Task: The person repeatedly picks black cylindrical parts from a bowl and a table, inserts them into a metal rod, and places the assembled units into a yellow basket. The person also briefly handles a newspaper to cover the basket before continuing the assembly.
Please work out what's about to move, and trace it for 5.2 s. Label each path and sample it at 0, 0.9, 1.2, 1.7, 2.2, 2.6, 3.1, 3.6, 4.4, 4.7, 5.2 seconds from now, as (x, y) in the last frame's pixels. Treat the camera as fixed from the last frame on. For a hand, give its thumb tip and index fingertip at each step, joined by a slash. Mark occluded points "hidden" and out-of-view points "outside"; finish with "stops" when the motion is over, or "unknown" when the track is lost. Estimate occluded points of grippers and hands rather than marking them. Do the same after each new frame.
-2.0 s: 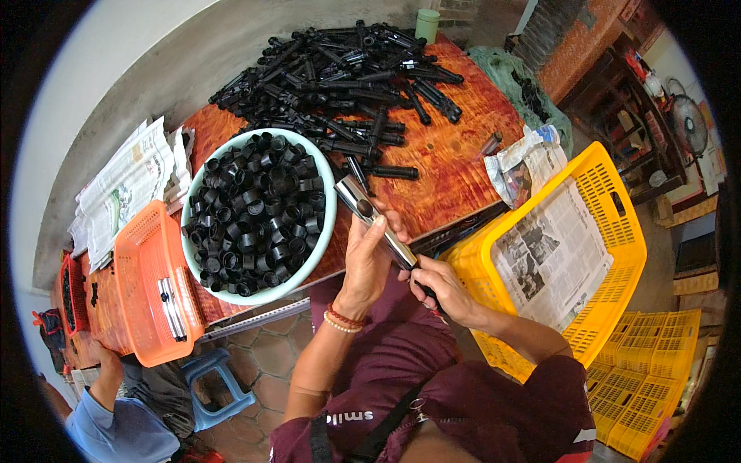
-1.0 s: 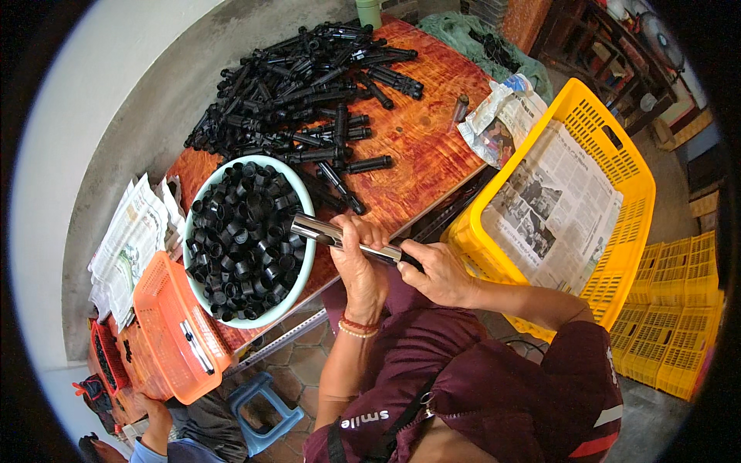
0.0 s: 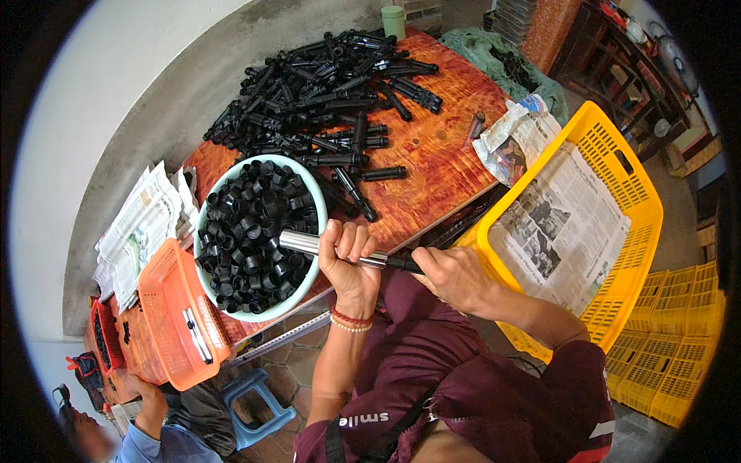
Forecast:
shiny metal tube: (333, 249) (316, 237) (268, 242) (335, 229) (329, 234) (337, 231) (358, 246) (368, 238) (381, 232) (385, 225) (384, 225)
long black plastic insert: (406, 264) (404, 253) (360, 246) (373, 248) (385, 250) (400, 250) hidden hidden hidden hidden hidden
left hand: (326, 218)/(332, 247) (298, 205)/(306, 235) (260, 210)/(270, 238) (344, 202)/(351, 233) (319, 206)/(323, 230) (338, 206)/(340, 230) (378, 227)/(369, 245) (382, 220)/(374, 235) (391, 221)/(383, 232) (393, 223)/(384, 224) (394, 219)/(387, 223)
right hand: (415, 273)/(423, 258) (429, 282)/(395, 176) (455, 295)/(417, 179) (377, 258)/(357, 187) (396, 248)/(398, 233) (389, 263)/(403, 248) (407, 224)/(412, 218) (420, 310)/(421, 308) (432, 248)/(427, 239) (319, 189)/(311, 172) (285, 209)/(277, 190)

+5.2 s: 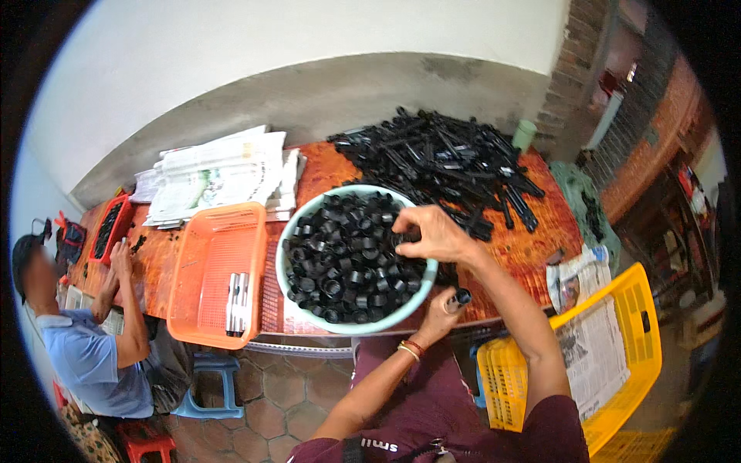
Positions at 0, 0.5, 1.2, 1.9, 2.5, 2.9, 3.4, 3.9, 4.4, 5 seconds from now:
black plastic cap: (410, 235) (464, 293) (459, 296) (475, 296) hidden hidden hidden hidden hidden hidden
left hand: (467, 300)/(459, 301) (467, 304)/(461, 294) (466, 306)/(464, 290) (479, 310)/(472, 299) (467, 313)/(468, 296) (457, 313)/(458, 296) (472, 311)/(471, 294) (470, 310)/(469, 294) (466, 308)/(465, 293) (474, 316)/(472, 300)
right hand: (403, 249)/(404, 230) (464, 307)/(459, 289) (467, 304)/(464, 290) (477, 307)/(485, 295) (418, 304)/(438, 299) (415, 305)/(436, 297) (416, 297)/(437, 296) (426, 299)/(445, 296) (421, 307)/(438, 296) (412, 301)/(435, 297)

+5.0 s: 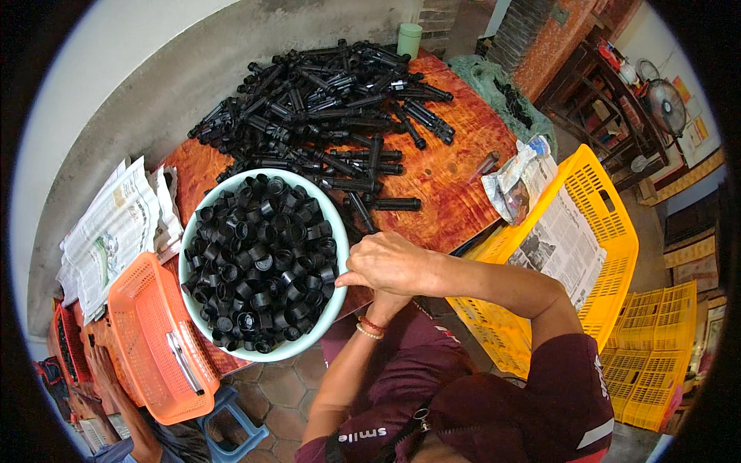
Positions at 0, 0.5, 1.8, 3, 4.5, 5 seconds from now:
shiny metal tube: hidden hidden (203, 374) (177, 363) stops
shiny metal tube: hidden hidden hidden hidden (542, 348) (579, 276)
shiny metal tube: hidden hidden hidden hidden (543, 344) (583, 273)
left hand: (419, 265)/(411, 248) (422, 250)/(409, 236) (216, 373)/(196, 360) unknown
right hand: (341, 288)/(365, 269) (349, 266)/(371, 255) (436, 248)/(430, 237) (421, 257)/(420, 252) (545, 334)/(545, 336) (599, 255)/(595, 255)

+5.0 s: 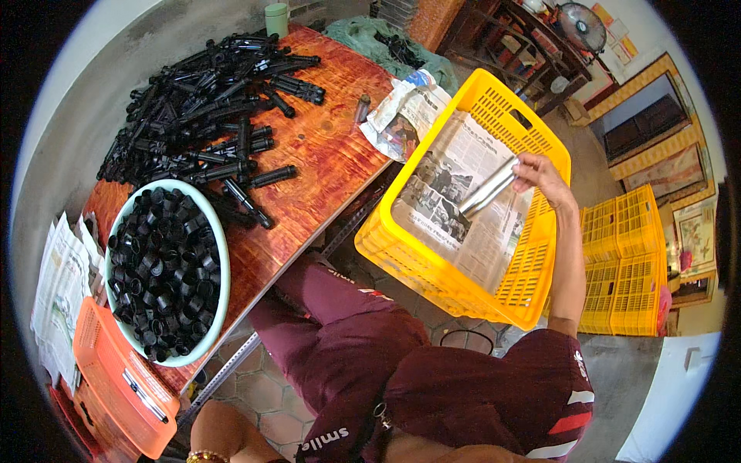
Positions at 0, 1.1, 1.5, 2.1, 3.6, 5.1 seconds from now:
shiny metal tube: (492, 192) (308, 149) (312, 151) (334, 130) (239, 310) (225, 240)
shiny metal tube: (487, 185) (290, 163) (291, 172) (299, 167) stops
right hand: (508, 163)/(504, 165) (333, 189)/(330, 180) (347, 196)/(340, 192) (342, 145)/(330, 136) (223, 173)/(224, 160) (315, 263)/(310, 270)

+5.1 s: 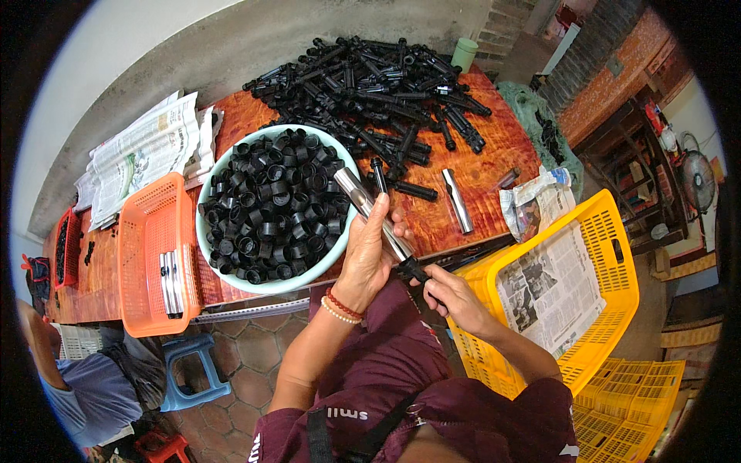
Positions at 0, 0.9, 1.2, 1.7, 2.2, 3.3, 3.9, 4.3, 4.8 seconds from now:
shiny metal tube: (373, 215) (393, 224) (391, 228) (375, 226) (351, 232) (393, 236) (384, 240) (377, 242) (390, 236)
long black plastic insert: (415, 271) (431, 301) (426, 291) (419, 277) (416, 277) (470, 289) (430, 277) hidden hidden
left hand: (380, 193)/(386, 208) (412, 214)/(410, 224) (410, 216)/(408, 227) (364, 200)/(385, 228) (364, 200)/(360, 235) (401, 204)/(392, 237) (393, 213)/(384, 241) (406, 230)/(391, 251) (409, 230)/(395, 246)
right hand: (427, 280)/(415, 284) (422, 275)/(415, 288) (421, 276)/(420, 291) (409, 278)/(405, 273) (413, 286)/(430, 277) (490, 326)/(482, 233) (467, 258)/(459, 249) (453, 256)/(451, 252) (449, 254)/(449, 252)

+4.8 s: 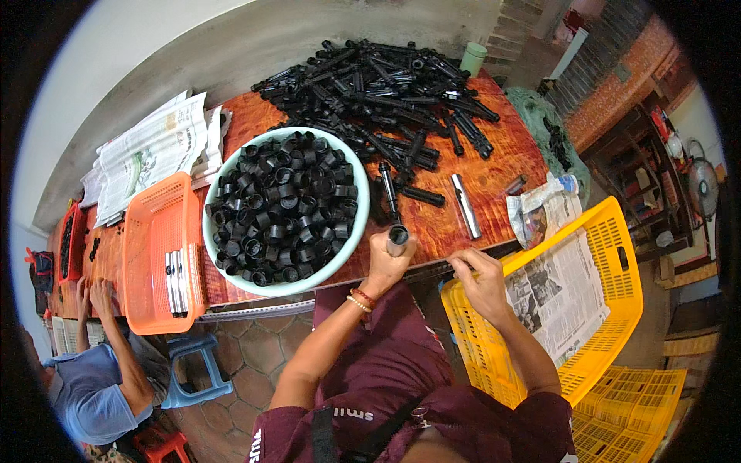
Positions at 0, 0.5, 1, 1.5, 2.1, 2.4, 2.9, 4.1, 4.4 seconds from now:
shiny metal tube: (397, 241) (401, 243) (403, 242) (402, 245) (402, 245) (406, 249) (415, 251) hidden hidden
black plastic cap: hidden hidden (345, 155) (405, 237) (406, 239) (409, 243) (420, 243) hidden hidden
left hand: (416, 235)/(401, 251) (417, 239)/(406, 244) (420, 235)/(404, 247) (419, 242)/(414, 234) (424, 244)/(416, 232) (428, 247)/(425, 238) (440, 251)/(425, 241) (424, 255)/(415, 245) (419, 252)/(411, 240)
right hand: (455, 260)/(455, 258) (360, 171)/(355, 157) (350, 169)/(335, 148) (412, 249)/(407, 233) (409, 252)/(403, 226) (419, 252)/(402, 232) (430, 257)/(417, 234) (356, 243)/(381, 239) (357, 244)/(383, 240)

